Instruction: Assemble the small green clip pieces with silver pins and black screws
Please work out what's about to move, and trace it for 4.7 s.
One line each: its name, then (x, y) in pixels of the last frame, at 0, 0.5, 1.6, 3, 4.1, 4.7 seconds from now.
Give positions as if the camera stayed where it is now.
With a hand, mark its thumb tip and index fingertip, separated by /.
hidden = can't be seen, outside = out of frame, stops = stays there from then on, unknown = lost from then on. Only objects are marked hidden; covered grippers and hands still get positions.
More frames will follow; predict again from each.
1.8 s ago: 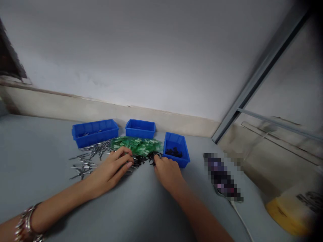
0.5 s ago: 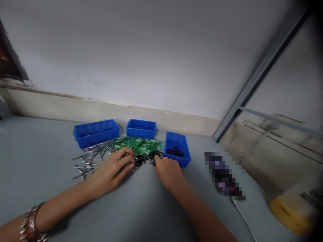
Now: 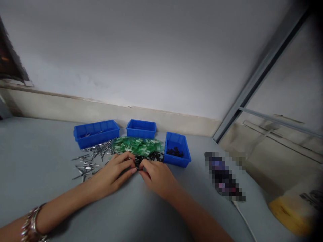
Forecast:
right hand: (142, 172)/(140, 171) (136, 172)/(138, 168) (137, 168)/(135, 170) (137, 167)/(138, 175) (134, 170)/(137, 172) (137, 169)/(139, 176)

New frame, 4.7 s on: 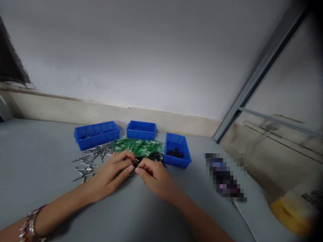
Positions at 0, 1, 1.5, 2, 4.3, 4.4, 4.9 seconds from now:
left hand: (132, 167)/(136, 172) (132, 168)/(134, 172) (133, 166)/(133, 174) (132, 167)/(135, 171) (130, 173)/(133, 172) stops
right hand: (137, 170)/(139, 177) (139, 168)/(139, 174) (138, 170)/(137, 172) (138, 167)/(140, 176) (197, 128)/(195, 119) (164, 139)/(158, 135) (136, 175)/(135, 173)

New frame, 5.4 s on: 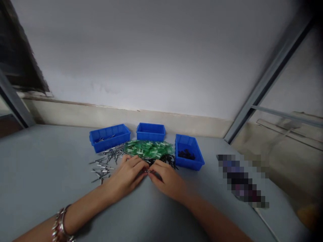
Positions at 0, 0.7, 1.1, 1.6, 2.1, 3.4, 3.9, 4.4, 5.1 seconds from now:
silver metal pins: (148, 171) (149, 167) (149, 163) stops
left hand: (145, 171)/(148, 171) (147, 167)/(147, 170) (144, 164)/(145, 167) (144, 162)/(145, 166) (143, 163)/(145, 164) (143, 164)/(145, 167) stops
right hand: (150, 174)/(148, 177) (153, 165)/(150, 169) (155, 163)/(152, 167) (155, 162)/(151, 165) (157, 159)/(157, 169) (155, 161)/(156, 171) stops

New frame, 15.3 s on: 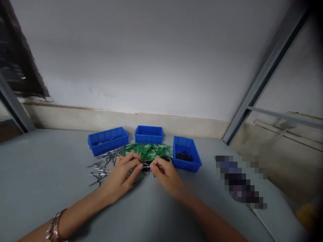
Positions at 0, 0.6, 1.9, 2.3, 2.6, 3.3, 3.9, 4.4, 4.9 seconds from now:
silver metal pins: (146, 167) (146, 167) (147, 168) (117, 137) (103, 137) hidden hidden hidden hidden
left hand: (142, 165)/(143, 173) (142, 166)/(143, 173) (142, 167)/(143, 172) (114, 137)/(114, 139) (99, 136)/(98, 138) (100, 137)/(99, 140) (139, 163)/(141, 162) stops
right hand: (151, 165)/(154, 173) (151, 164)/(155, 173) (152, 164)/(154, 173) (154, 170)/(151, 165) (156, 173)/(152, 166) (160, 172)/(152, 170) (162, 171)/(152, 171) stops

